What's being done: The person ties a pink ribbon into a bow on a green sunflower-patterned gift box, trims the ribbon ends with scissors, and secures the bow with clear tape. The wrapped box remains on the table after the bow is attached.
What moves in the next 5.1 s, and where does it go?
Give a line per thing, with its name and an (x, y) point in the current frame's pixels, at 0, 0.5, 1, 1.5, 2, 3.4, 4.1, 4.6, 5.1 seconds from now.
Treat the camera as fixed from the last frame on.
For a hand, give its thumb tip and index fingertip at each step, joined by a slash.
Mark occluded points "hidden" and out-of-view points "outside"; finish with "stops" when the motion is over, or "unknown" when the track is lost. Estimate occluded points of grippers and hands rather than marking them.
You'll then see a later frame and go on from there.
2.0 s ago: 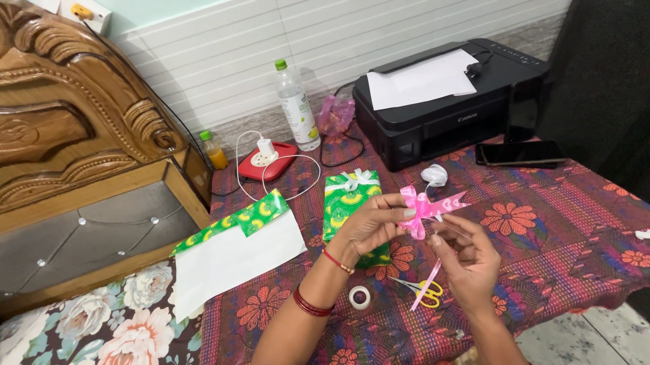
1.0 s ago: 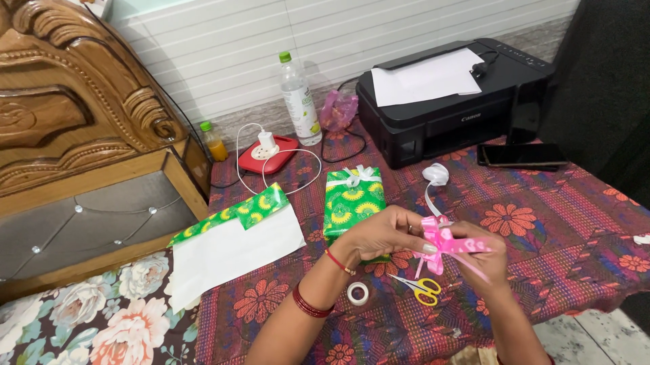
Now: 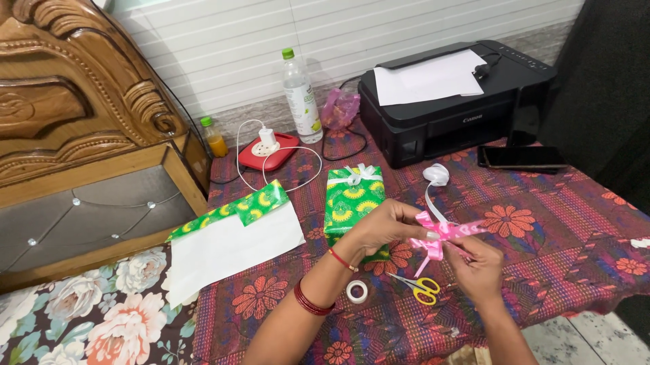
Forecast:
pink ribbon bow: (438, 233) (434, 236) (432, 242) (422, 249) (426, 239) (451, 219) (443, 219) (412, 189) (325, 148)
left hand: (428, 235)/(434, 228) (422, 235)/(423, 231) (420, 243)/(424, 230) (419, 252)/(418, 229) (418, 243)/(417, 217) (445, 227)/(436, 225) (439, 225)/(434, 224) (397, 193)/(401, 188) (317, 154)/(316, 147)
right hand: (447, 245)/(447, 236) (439, 251)/(441, 242) (459, 239)/(447, 223) (429, 254)/(425, 225) (431, 247)/(431, 221) (455, 228)/(480, 214) (451, 228)/(470, 208) (457, 228)/(462, 215) (386, 283)/(376, 268)

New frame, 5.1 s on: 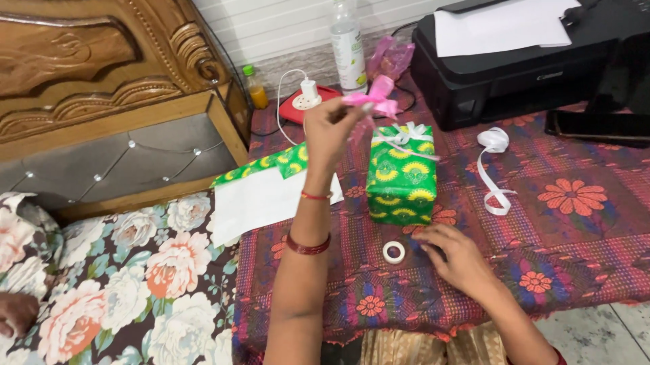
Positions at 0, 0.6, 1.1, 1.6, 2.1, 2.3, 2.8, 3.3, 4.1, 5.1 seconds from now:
pink ribbon bow: (376, 99) (410, 132) (420, 164) (417, 162) (425, 157) stops
clear tape roll: (393, 251) (393, 251) (393, 251) (399, 258) (450, 237) (479, 224) (485, 236) (485, 236) (481, 223) (473, 221)
yellow-handled scissors: (470, 260) (470, 260) (470, 260) (470, 260) (470, 260) (470, 260) (470, 260) (470, 260) (461, 257) (493, 262)
left hand: (367, 107)/(366, 98) (401, 138)/(400, 136) (415, 163)/(409, 164) (413, 162)/(397, 154) (460, 224)/(469, 186) (494, 240)/(497, 217) (504, 255)/(497, 229) (507, 253)/(507, 227) (493, 236)/(517, 216) (483, 239)/(515, 209)
right hand: (425, 249)/(416, 234) (408, 260)/(410, 247) (408, 258)/(410, 246) (416, 265)/(419, 257) (470, 249)/(465, 234) (503, 238)/(506, 224) (519, 247)/(521, 241) (525, 243)/(528, 241) (466, 269)/(466, 263) (490, 269)/(488, 246)

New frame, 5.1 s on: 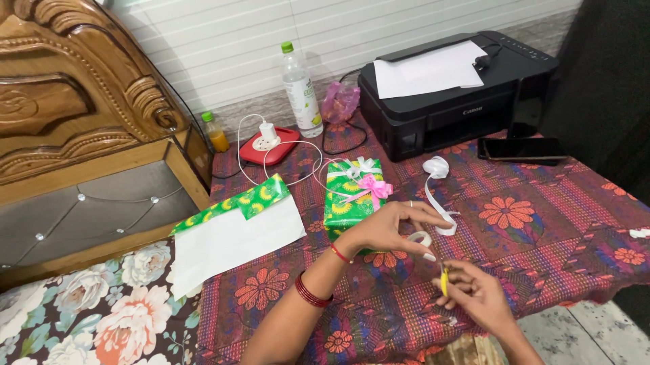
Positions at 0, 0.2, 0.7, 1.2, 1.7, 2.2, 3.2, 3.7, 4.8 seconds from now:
clear tape roll: (418, 241) (421, 243) (421, 248) (420, 249) (421, 249) (421, 250) (411, 256) (413, 260) (411, 265)
yellow-handled scissors: (444, 278) (464, 284) (462, 275) (461, 274) (461, 274) (461, 276) (445, 273) stops
left hand: (429, 257)/(451, 227) (431, 258)/(452, 229) (432, 264)/(456, 234) (428, 269)/(454, 237) (430, 268)/(454, 236) (430, 270)/(456, 239) (420, 280)/(458, 234) (421, 284)/(460, 234) (420, 286)/(440, 234)
right hand: (447, 286)/(443, 264) (463, 291)/(455, 271) (462, 281)/(452, 260) (462, 280)/(453, 258) (462, 282)/(453, 261) (463, 283)/(453, 264) (467, 246)/(462, 231) (464, 251)/(462, 238) (477, 245)/(473, 242)

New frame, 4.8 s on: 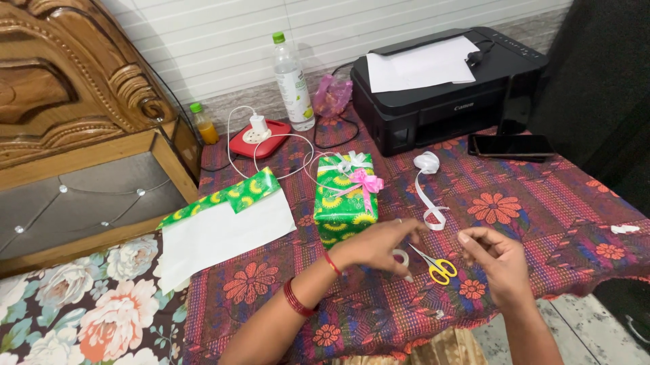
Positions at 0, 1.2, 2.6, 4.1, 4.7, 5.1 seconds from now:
pink ribbon bow: (365, 182) (363, 185) (379, 199) (372, 210) stops
clear tape roll: (399, 260) (386, 278) stops
left hand: (408, 280)/(427, 229) (362, 177)/(352, 160) (368, 211)/(362, 171) (363, 200)/(366, 178) (368, 227)/(377, 183) (368, 213)/(371, 179)
right hand: (463, 240)/(460, 237) (416, 208)/(415, 189) (391, 207)/(425, 172) (382, 221)/(406, 197) (387, 220)/(409, 185) (385, 217)/(406, 176)

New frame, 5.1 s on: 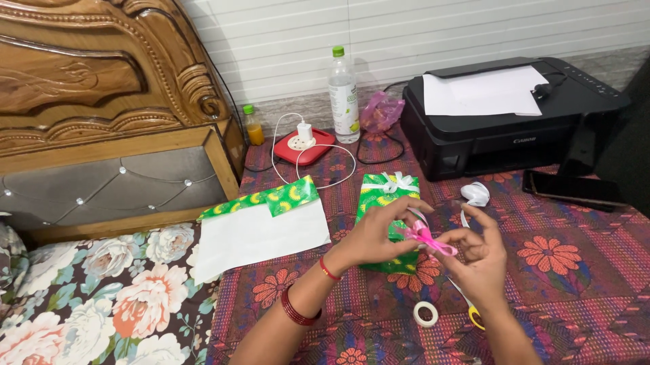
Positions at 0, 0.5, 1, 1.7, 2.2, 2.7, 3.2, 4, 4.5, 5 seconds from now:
pink ribbon bow: (427, 239) (424, 229) (421, 231) (423, 243) (422, 234) (427, 239) (415, 233) (351, 207) (377, 206) (375, 213)
left hand: (420, 243)/(429, 208) (420, 237)/(419, 204) (418, 238)/(420, 201) (420, 249)/(432, 204) (416, 241)/(425, 197) (422, 245)/(441, 216) (410, 231)/(415, 218) (343, 208)/(347, 203) (370, 208)/(367, 208) (369, 216)/(371, 211)
right hand: (435, 248)/(464, 209) (426, 243)/(452, 195) (424, 242)/(459, 197) (436, 228)/(452, 192) (443, 222)/(469, 190) (455, 217)/(465, 198) (457, 216)/(468, 198) (489, 199)/(503, 185) (456, 183)/(480, 158) (378, 222)/(399, 167)

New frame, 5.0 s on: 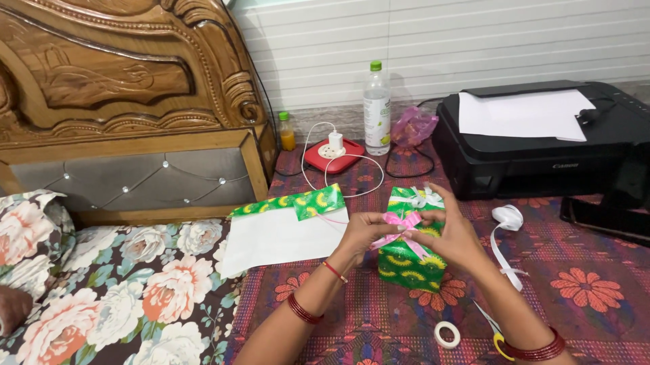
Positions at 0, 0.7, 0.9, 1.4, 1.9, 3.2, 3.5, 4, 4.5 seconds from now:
left hand: (397, 229)/(399, 225) (394, 240)/(395, 235) (384, 250)/(385, 246) (370, 236)/(362, 218) (389, 211)/(386, 208) (389, 228)/(384, 229) (390, 235)/(385, 230) (390, 238)/(396, 230) (390, 243)/(399, 232)
right hand: (406, 236)/(433, 183) (409, 232)/(409, 192) (407, 232)/(398, 195) (406, 237)/(402, 201) (409, 234)/(420, 198) (404, 233)/(406, 197) (401, 233)/(406, 194) (400, 237)/(414, 185) (410, 240)/(402, 204)

